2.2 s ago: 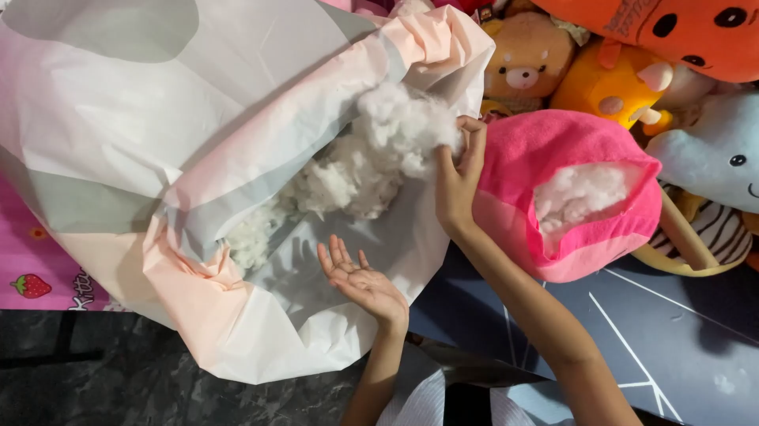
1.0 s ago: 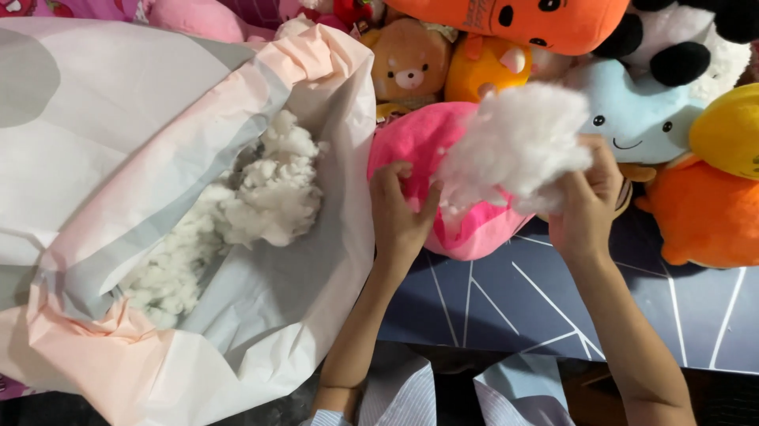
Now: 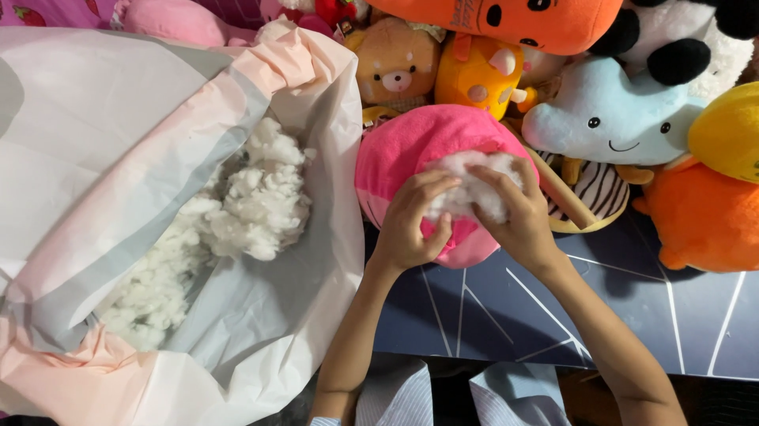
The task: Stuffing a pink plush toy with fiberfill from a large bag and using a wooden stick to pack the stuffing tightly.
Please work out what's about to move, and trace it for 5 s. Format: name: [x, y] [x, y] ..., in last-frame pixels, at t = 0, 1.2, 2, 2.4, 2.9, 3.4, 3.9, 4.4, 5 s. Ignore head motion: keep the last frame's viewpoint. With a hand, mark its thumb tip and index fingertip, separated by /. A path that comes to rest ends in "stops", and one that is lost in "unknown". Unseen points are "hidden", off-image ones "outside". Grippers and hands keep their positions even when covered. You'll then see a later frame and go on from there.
large clump of white fiberfill: [473, 185] [444, 191] [440, 187] [456, 183] [442, 187] [454, 194] [469, 179] stops
left hand: [449, 213]/[463, 182] [427, 187]/[415, 180] [431, 217]/[423, 202] [425, 220]/[440, 201] [417, 220]/[427, 224] [434, 247]/[429, 233] [451, 206]/[455, 197] [455, 191]/[469, 173] [484, 232]/[481, 215]
right hand: [472, 200]/[470, 165] [438, 201]/[435, 193] [433, 199]/[422, 162] [467, 210]/[467, 169] [467, 180]/[439, 165] [484, 199]/[477, 179] [510, 205]/[512, 186] [507, 214]/[509, 208] [502, 191]/[494, 173]

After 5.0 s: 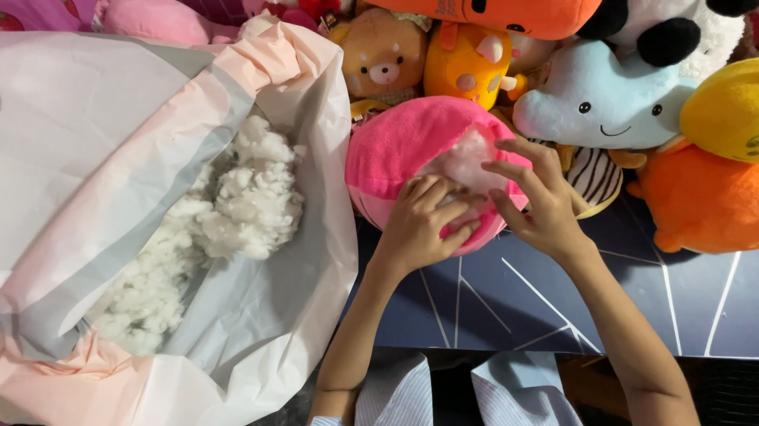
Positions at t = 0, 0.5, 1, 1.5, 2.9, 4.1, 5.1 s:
wooden stick: [540, 163] [540, 163] [540, 163] [540, 163] [467, 199] [546, 202] [516, 186]
large clump of white fiberfill: [463, 169] [442, 188] [434, 192] [453, 199] hidden hidden hidden
left hand: [477, 223]/[474, 206] [429, 154]/[431, 122] [424, 156]/[437, 141] [405, 182]/[422, 158] [435, 242]/[427, 240] [433, 226]/[427, 224] [437, 224]/[430, 222]
right hand: [493, 181]/[484, 163] [444, 188]/[442, 148] [439, 171]/[443, 146] [571, 213]/[582, 183] [524, 175]/[502, 196] [690, 228]/[623, 224] [583, 182]/[556, 194]

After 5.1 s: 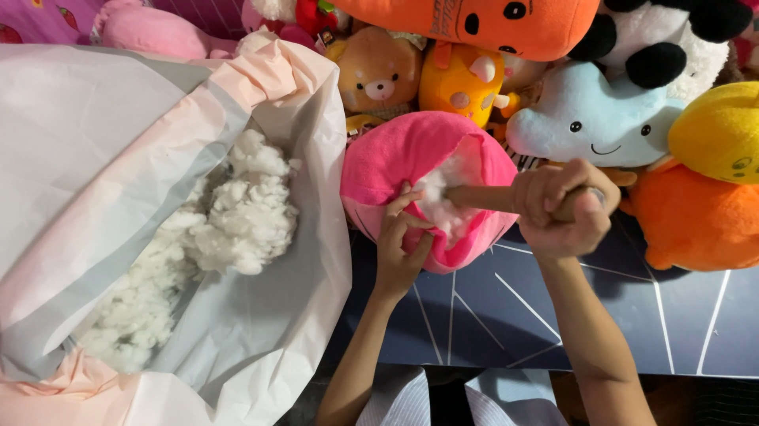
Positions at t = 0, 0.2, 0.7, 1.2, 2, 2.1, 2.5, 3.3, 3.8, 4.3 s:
wooden stick: [519, 200] [544, 181] [619, 194] [567, 222] [504, 169] [515, 164] [509, 174] [474, 180] [550, 182] [478, 161]
left hand: [439, 234]/[432, 232] [436, 237]/[431, 230] [436, 234]/[434, 223] [447, 180]/[441, 122] [439, 149]/[448, 156] [444, 147]/[453, 149] [441, 136]/[442, 161] [446, 137]/[467, 137] [430, 137]/[452, 142] [433, 140]/[451, 157]
right hand: [584, 197]/[557, 208] [645, 159]/[608, 181] outside/[720, 198] [710, 258]/[646, 248] [537, 175]/[510, 180] [586, 165]/[553, 174] [597, 190]/[555, 194] [526, 195]/[496, 195] [671, 201]/[624, 202] [511, 159]/[495, 166]

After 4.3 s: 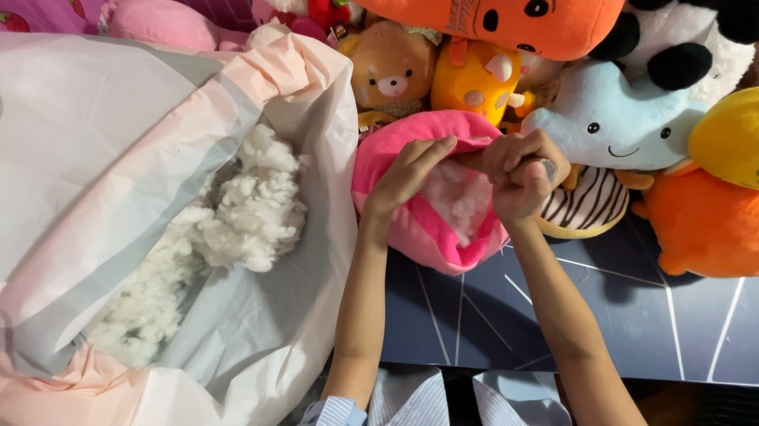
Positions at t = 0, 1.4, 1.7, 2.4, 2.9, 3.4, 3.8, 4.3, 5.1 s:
pink plush toy: [436, 189] [439, 190] [437, 190] [435, 188] [441, 188] [437, 188] [442, 201] [446, 203] [441, 198]
wooden stick: [497, 163] [499, 193] [499, 188] [486, 191] [527, 198] [518, 179] [536, 190] [579, 257] [500, 205]
left hand: [449, 140]/[466, 158] [469, 145]/[452, 179] [465, 145]/[452, 176] [456, 142]/[465, 155] [457, 141]/[471, 149] [465, 140]/[481, 143] [443, 196]/[449, 195] [413, 242]/[421, 228] [429, 221]/[434, 222]
right hand: [535, 163]/[515, 169] [538, 186]/[512, 196] [550, 170]/[520, 185] [533, 191]/[511, 197] [619, 214]/[588, 220] [598, 170]/[560, 183] [626, 179]/[587, 187] [753, 290]/[668, 275] [579, 180]/[544, 196]

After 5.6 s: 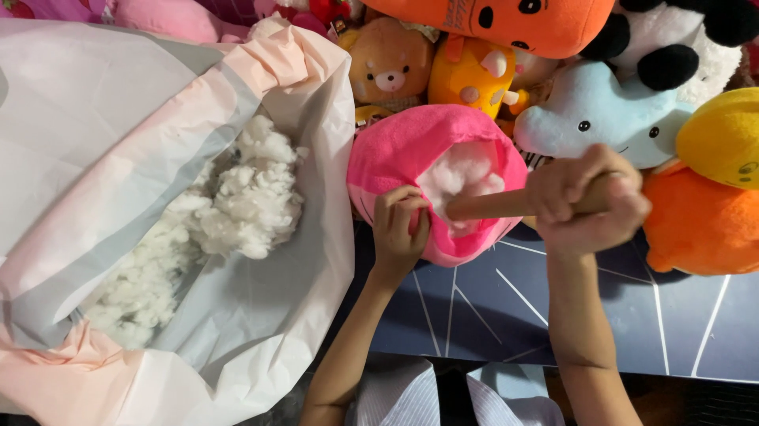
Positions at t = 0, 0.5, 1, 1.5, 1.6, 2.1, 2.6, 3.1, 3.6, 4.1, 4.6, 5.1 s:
wooden stick: [534, 201] [608, 218] [500, 182] [550, 179] [576, 185] [492, 165] [539, 162] [522, 170] [546, 175] [551, 182] [589, 151] [524, 125]
left hand: [427, 207]/[427, 202] [426, 199]/[425, 192] [448, 157]/[433, 118] [440, 159]/[437, 112] [444, 160]/[438, 114] [440, 157]/[449, 139] [427, 163]/[433, 138] [422, 162]/[439, 146] [422, 167]/[431, 147] [412, 170]/[429, 151] [398, 178]/[424, 151] [383, 184]/[418, 148]
right hand: [616, 184]/[581, 199] [750, 252]/[675, 236] [526, 187]/[503, 190] [642, 172]/[597, 184] [696, 193]/[635, 200] [526, 163]/[499, 171] [631, 141]/[597, 154] [586, 176]/[548, 180] [640, 189]/[598, 187] [662, 190]/[611, 188] [628, 63]/[613, 62] [505, 99]/[507, 91]

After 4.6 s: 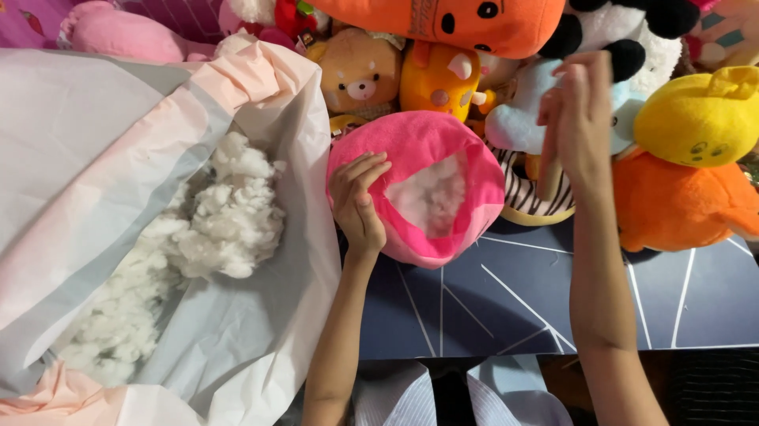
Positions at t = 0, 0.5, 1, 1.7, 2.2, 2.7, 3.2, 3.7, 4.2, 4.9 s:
wooden stick: [551, 151] [489, 130] [517, 170] stops
small clump of white fiberfill: hidden hidden hidden hidden [209, 254] [221, 238] [267, 249] [447, 201] [427, 184] [433, 179]
left hand: [366, 194]/[392, 164] [352, 201]/[385, 162] [306, 207]/[330, 157] [185, 376]/[160, 350] [176, 370]/[162, 344] [178, 370]/[164, 343] [212, 348]/[182, 311] [396, 191]/[406, 171] [422, 194]/[418, 97] [422, 202]/[424, 112]
right hand: [575, 70]/[562, 69] [467, 108]/[469, 99] [519, 118]/[494, 106] [220, 310]/[181, 261] [245, 243]/[212, 253] [261, 232]/[200, 216] [282, 246]/[230, 239] [473, 213]/[444, 179] [444, 215]/[419, 146] [448, 165]/[434, 156]

